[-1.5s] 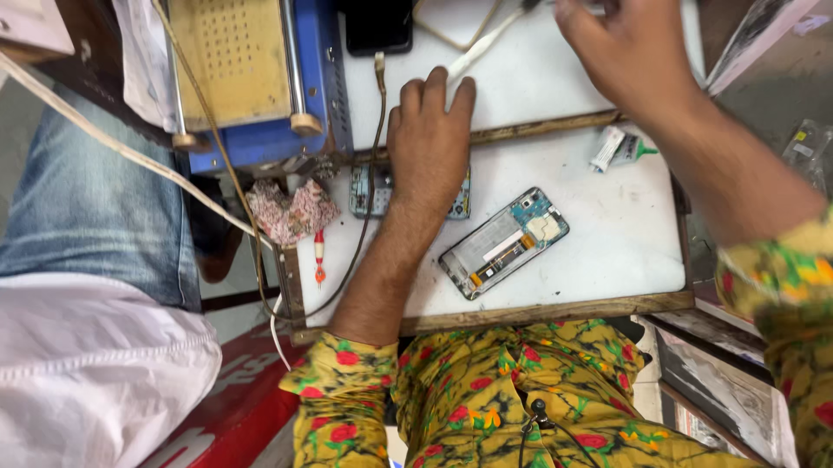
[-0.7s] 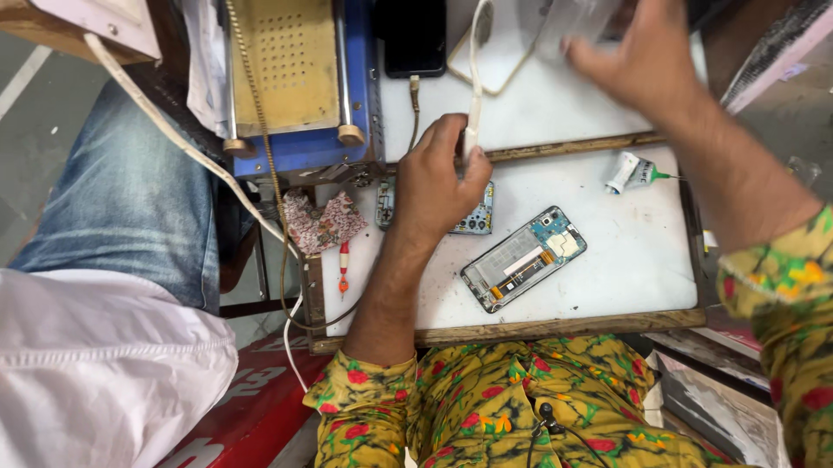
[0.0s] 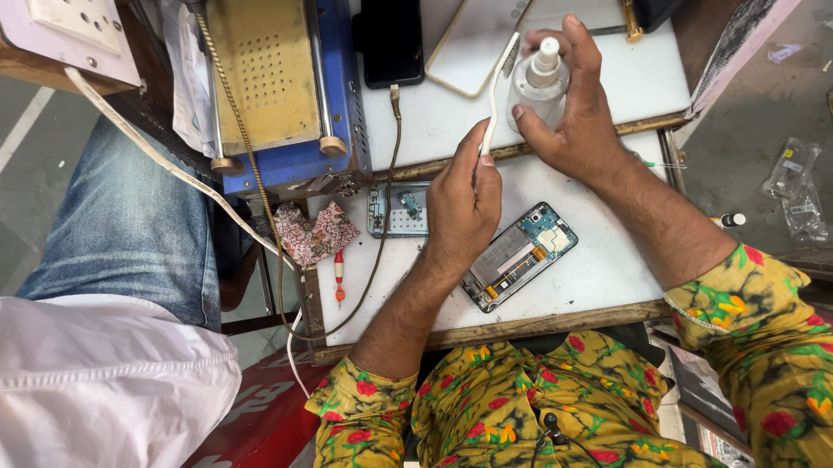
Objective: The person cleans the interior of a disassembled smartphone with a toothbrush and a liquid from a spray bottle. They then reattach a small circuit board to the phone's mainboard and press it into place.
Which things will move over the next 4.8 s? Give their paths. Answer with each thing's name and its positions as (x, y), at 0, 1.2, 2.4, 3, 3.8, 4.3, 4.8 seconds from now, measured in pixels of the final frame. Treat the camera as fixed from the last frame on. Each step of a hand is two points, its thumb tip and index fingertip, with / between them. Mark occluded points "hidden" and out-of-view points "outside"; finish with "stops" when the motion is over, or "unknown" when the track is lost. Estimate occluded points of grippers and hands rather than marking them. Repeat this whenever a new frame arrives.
white toothbrush: (492, 114) (500, 121) (431, 276) (500, 287) (504, 285) (505, 297) (505, 302)
opened phone with mainboard: (518, 256) (518, 256) (483, 259) (475, 263) stops
left hand: (488, 162)/(481, 120) (498, 168)/(493, 128) (439, 307)/(427, 267) (505, 341)/(494, 278) (510, 345)/(500, 289) stops
right hand: (519, 111)/(562, 31) (507, 115)/(545, 57) (537, 298)/(527, 263) stops

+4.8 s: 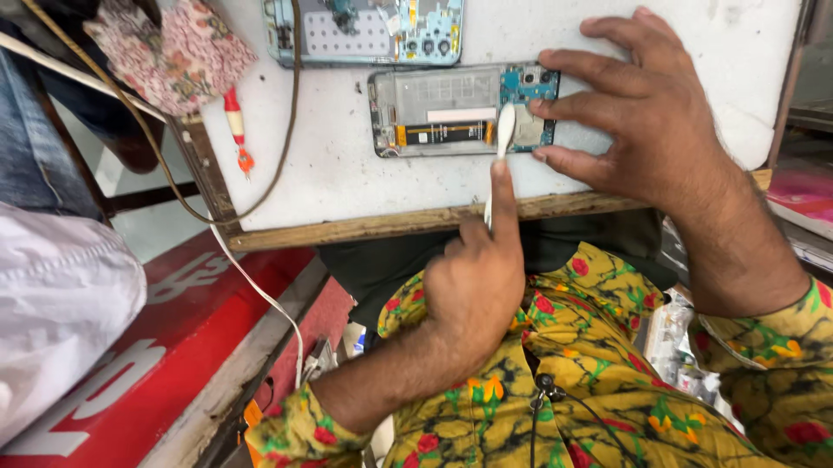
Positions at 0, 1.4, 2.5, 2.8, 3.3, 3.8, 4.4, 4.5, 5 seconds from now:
white toothbrush: (498, 169) (503, 184) (530, 193) (530, 185) (410, 93) (551, 218) (442, 142) (441, 134) (465, 128)
opened phone with mainboard: (463, 110) (462, 116) (468, 119) (468, 119) (482, 121) (600, 82) (582, 104) stops
left hand: (498, 227)/(495, 151) (498, 247)/(504, 178) (507, 255)/(524, 187) (500, 250)/(512, 177) (408, 137)/(401, 106) (523, 235)/(533, 199) (384, 169)/(420, 133) (390, 157)/(429, 125) (398, 146)/(438, 118)
right hand: (546, 159)/(543, 113) (589, 139)/(559, 79) (607, 119)/(558, 77) (580, 142)/(561, 79) (557, 165)/(574, 105) (605, 50)/outside (543, 167)/(531, 86) (541, 166)/(531, 90) (540, 165)/(532, 96)

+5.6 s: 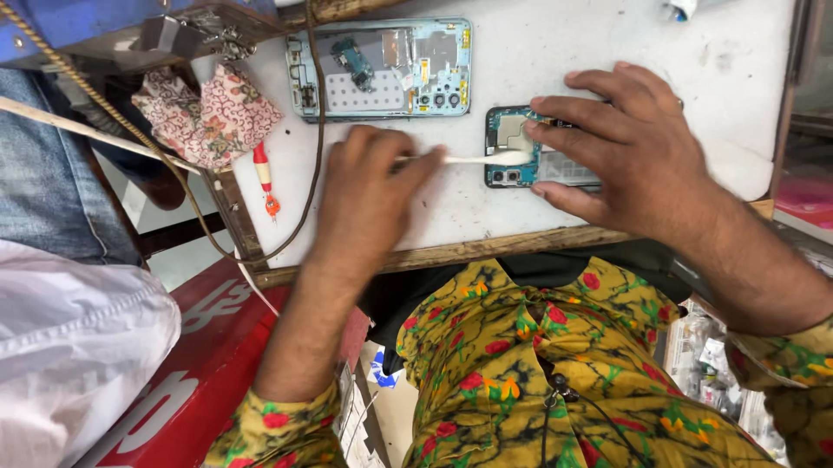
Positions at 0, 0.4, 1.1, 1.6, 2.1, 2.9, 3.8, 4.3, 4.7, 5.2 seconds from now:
white toothbrush: (453, 160) (441, 159) (467, 170) (501, 207) (508, 198) (503, 229) (504, 228) (507, 205) (500, 220) (491, 228)
left hand: (403, 182)/(440, 152) (410, 182)/(443, 154) (425, 204)/(454, 172) (478, 264)/(481, 219) (496, 265)/(490, 220) (494, 267)/(490, 220) (491, 266)/(489, 221) (492, 266)/(490, 222) (484, 276)/(488, 225) (451, 269)/(473, 223)
right hand: (542, 188)/(531, 127) (538, 191)/(526, 131) (537, 192)/(525, 130) (538, 187)/(525, 124) (539, 188)/(523, 126) (541, 185)/(526, 123) (540, 189)/(526, 124) (540, 192)/(526, 129) (555, 188)/(524, 127) (578, 159)/(532, 125)

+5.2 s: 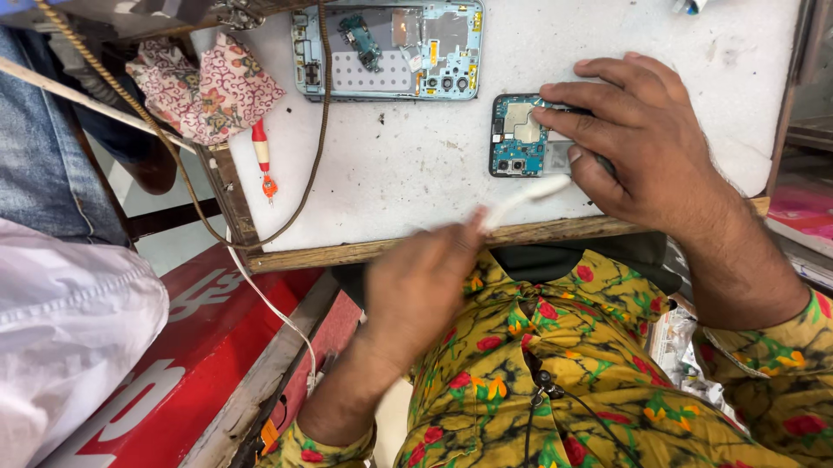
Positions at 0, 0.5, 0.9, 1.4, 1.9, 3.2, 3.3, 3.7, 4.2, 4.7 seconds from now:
white toothbrush: (496, 216) (435, 165) (472, 158) (443, 153) (440, 130) (429, 122) (458, 148) (435, 136) (470, 152) (441, 152)
left hand: (452, 256)/(478, 210) (400, 189)/(428, 153) (420, 184)/(450, 147) (412, 175)/(445, 141) (398, 165)/(440, 127) (410, 159)/(443, 127) (413, 164)/(447, 134) (408, 173)/(445, 139) (415, 172)/(456, 145) (418, 169)/(451, 141)
right hand: (586, 150)/(544, 113) (581, 150)/(545, 113) (577, 154)/(539, 119) (584, 153)/(543, 117) (577, 157)/(542, 127) (593, 139)/(573, 122) (594, 138)/(575, 122) (591, 137)/(572, 124) (594, 132)/(575, 118) (594, 139)/(577, 126)

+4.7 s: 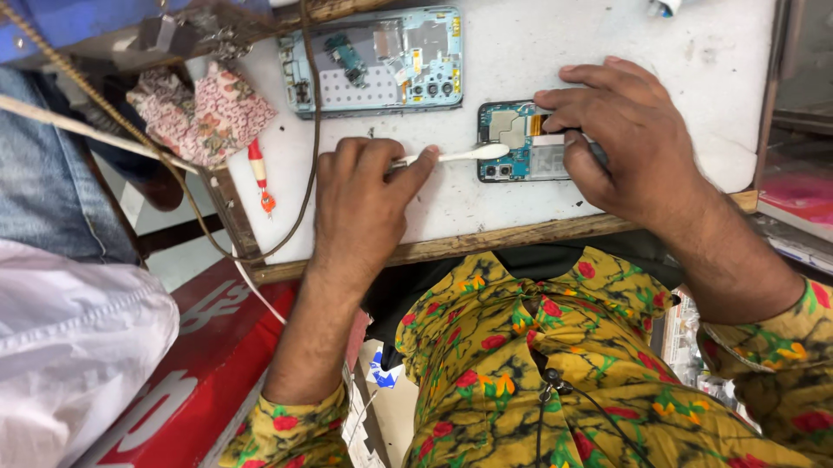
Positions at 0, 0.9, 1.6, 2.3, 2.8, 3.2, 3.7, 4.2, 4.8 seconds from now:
white toothbrush: (436, 159) (391, 169) (351, 184) stops
opened phone with mainboard: (568, 140) (567, 143) (571, 136) (585, 138) (568, 108) (551, 106) (555, 101) (556, 100) (556, 110)
left hand: (415, 177)/(446, 148) (364, 199)/(397, 162) (341, 212)/(346, 176) (481, 236)/(497, 203) (501, 207)/(495, 161) (513, 201)/(510, 167) (515, 199)/(512, 165) (515, 200)/(510, 165) (558, 108)/(576, 75)
right hand: (585, 140)/(566, 128) (584, 142)/(566, 128) (548, 163)/(540, 121) (572, 124)/(563, 66) (613, 92)/(612, 45) (616, 99)/(629, 39) (591, 88)/(590, 70) (587, 86)/(601, 78) (593, 100)/(605, 70)

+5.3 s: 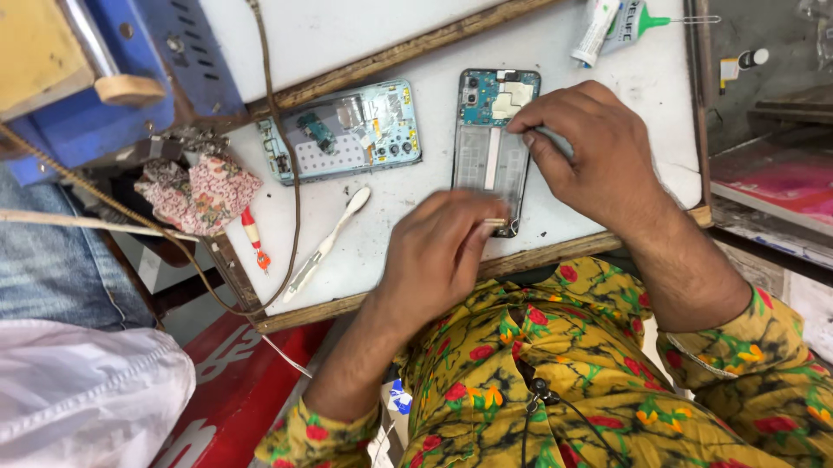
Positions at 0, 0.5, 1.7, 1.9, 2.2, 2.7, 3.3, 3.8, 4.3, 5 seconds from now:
left hand: (488, 225)/(496, 209) (493, 274)/(491, 262) (512, 161)/(499, 128) (527, 178)/(504, 149) (520, 181)/(503, 144) (514, 181)/(499, 138) (509, 197)/(504, 153) (501, 199)/(509, 149) stops
right hand: (532, 139)/(523, 126) (515, 200)/(499, 159) (537, 208)/(540, 187) (549, 188)/(546, 162) (555, 143)/(525, 100) (557, 139)/(525, 107) (577, 122)/(552, 121) stops

